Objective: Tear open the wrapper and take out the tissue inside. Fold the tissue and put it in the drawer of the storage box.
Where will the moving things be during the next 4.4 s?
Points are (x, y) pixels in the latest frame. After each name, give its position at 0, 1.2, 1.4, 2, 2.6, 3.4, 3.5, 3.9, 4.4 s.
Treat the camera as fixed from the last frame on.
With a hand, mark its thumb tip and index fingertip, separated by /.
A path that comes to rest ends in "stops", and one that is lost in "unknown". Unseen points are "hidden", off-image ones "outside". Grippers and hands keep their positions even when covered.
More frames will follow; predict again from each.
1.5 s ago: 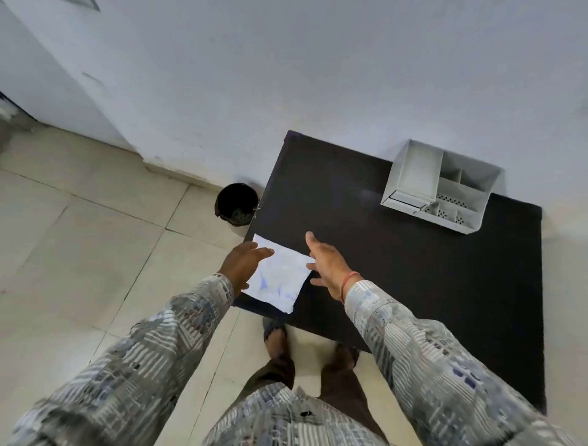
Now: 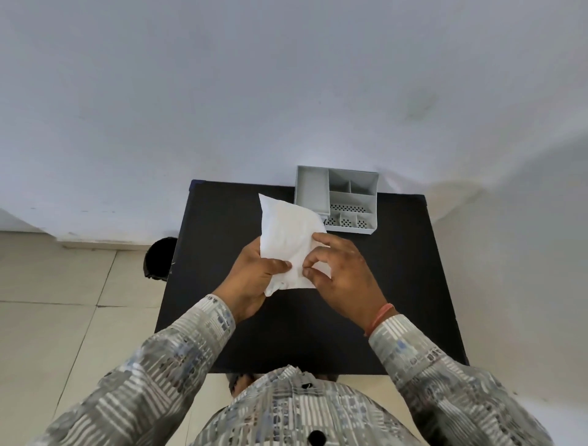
white wrapper with blue print: (290, 245) (284, 301) (261, 315) (232, 307) (239, 312) (215, 311) (220, 306) (218, 313) (218, 313)
white tissue: hidden hidden hidden hidden hidden (276, 315) (279, 316) (290, 307) (291, 290)
left hand: (290, 265)/(290, 236) (263, 306)/(267, 304) (241, 316)/(243, 316) (218, 296)/(215, 295) (226, 298)/(225, 296) (199, 295)/(188, 272) (205, 288)/(189, 262) (228, 332)/(234, 313) (293, 304)/(298, 282)
right hand: (307, 271)/(308, 268) (305, 305)/(288, 303) (280, 309)/(265, 311) (256, 297)/(251, 302) (264, 307)/(263, 306) (290, 316)/(295, 310) (297, 315)/(300, 312) (308, 304)/(311, 295) (303, 259)/(297, 247)

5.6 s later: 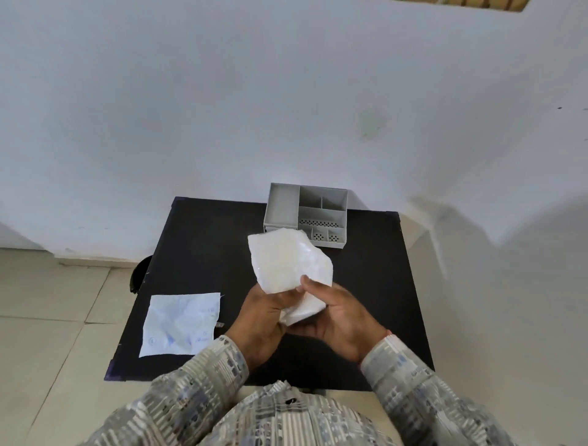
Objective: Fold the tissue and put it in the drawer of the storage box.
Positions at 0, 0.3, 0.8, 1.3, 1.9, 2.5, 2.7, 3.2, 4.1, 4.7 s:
white tissue: (289, 269) (302, 266) (304, 269) (318, 266) (331, 271) (295, 255) (283, 251) (289, 253) (301, 262) (301, 261)
small grey organizer drawer: (277, 231) (277, 231) (277, 231) (277, 231) (277, 231) (277, 231) (277, 231) (277, 231) (280, 231) (278, 249)
left hand: (304, 293)/(304, 269) (289, 251)/(292, 247) (292, 211)/(290, 205) (280, 210)/(280, 211) (320, 294)/(320, 270) (285, 278)/(283, 247) (281, 270)/(276, 243) (262, 234)/(259, 230) (274, 234)/(275, 234) (268, 269)/(269, 273)
right hand: (301, 279)/(293, 275) (317, 279)/(310, 263) (326, 280)/(317, 264) (344, 276)/(337, 263) (334, 264)/(331, 253) (311, 240)/(306, 233) (283, 263)/(281, 247) (291, 266)/(297, 250) (302, 272)/(310, 261) (304, 272)/(310, 259)

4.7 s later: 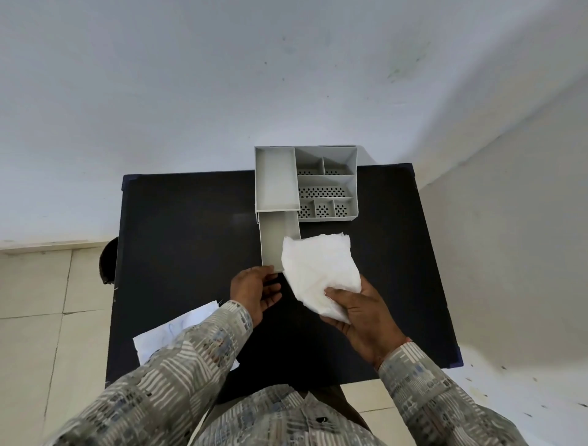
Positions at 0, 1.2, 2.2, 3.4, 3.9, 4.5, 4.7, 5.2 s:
white tissue: (321, 273) (305, 271) (280, 257) (280, 229) (276, 233) (275, 232) (275, 233) (279, 227)
left hand: (272, 270)/(273, 271) (267, 273)/(267, 270) (264, 271)/(260, 256) (264, 257)/(265, 244) (276, 272)/(273, 252) (270, 275)/(274, 255) (274, 269)/(279, 248) (261, 269)/(270, 244)
right hand: (327, 290)/(330, 267) (311, 289)/(315, 264) (297, 276)/(294, 242) (283, 250)/(278, 236) (276, 244)/(275, 218) (274, 248)/(265, 219) (280, 248)/(271, 226) (286, 257)/(280, 242)

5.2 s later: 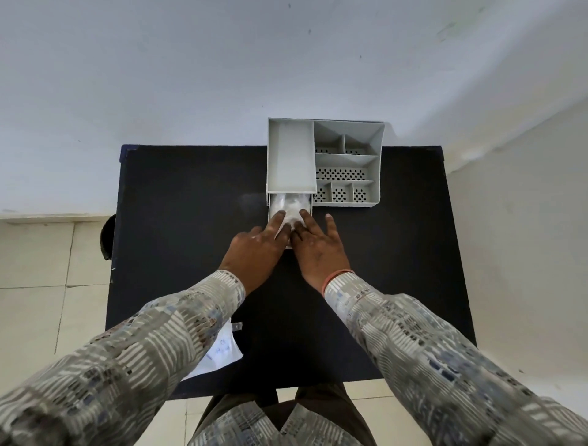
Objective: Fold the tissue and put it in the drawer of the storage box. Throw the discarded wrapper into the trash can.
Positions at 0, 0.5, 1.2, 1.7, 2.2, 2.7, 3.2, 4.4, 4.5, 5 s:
white wrapper with blue print: (218, 351) (218, 351) (218, 351) (218, 351) (183, 339) (177, 338) outside hidden hidden hidden
white tissue: (291, 211) (291, 211) (298, 201) hidden hidden hidden hidden hidden hidden hidden
small grey organizer drawer: (290, 221) (291, 215) (294, 203) (292, 198) stops
left hand: (270, 256)/(281, 230) (271, 236)/(281, 223) (268, 212)/(280, 198) (264, 223)/(273, 214) (197, 340)/(167, 315) (196, 322)/(185, 300) (122, 374)/(135, 350) unknown
right hand: (299, 245)/(292, 227) (312, 241)/(308, 216) (306, 236)/(305, 223) (292, 233)/(292, 214) (223, 312)/(236, 306) (197, 317)/(190, 315) (237, 355)/(223, 335) unknown

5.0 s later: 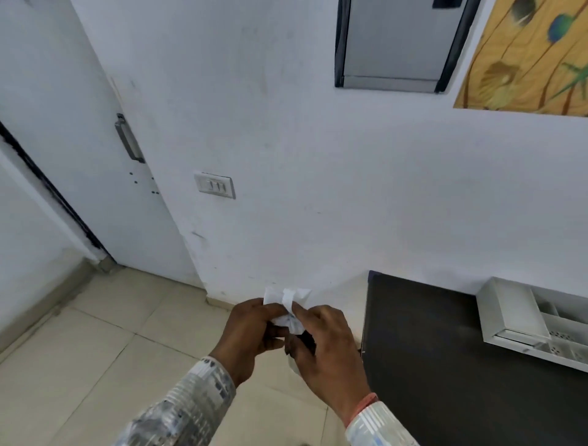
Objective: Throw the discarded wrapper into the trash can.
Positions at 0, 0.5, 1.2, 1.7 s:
white wrapper with blue print: (287, 308) (299, 264) (303, 290) (299, 331)
left hand: (284, 311)/(289, 312) (290, 261)/(298, 273) (290, 293)/(291, 294) (289, 328)/(290, 320)
right hand: (291, 333)/(290, 303) (305, 280)/(302, 280) (304, 302)/(307, 302) (302, 339)/(303, 342)

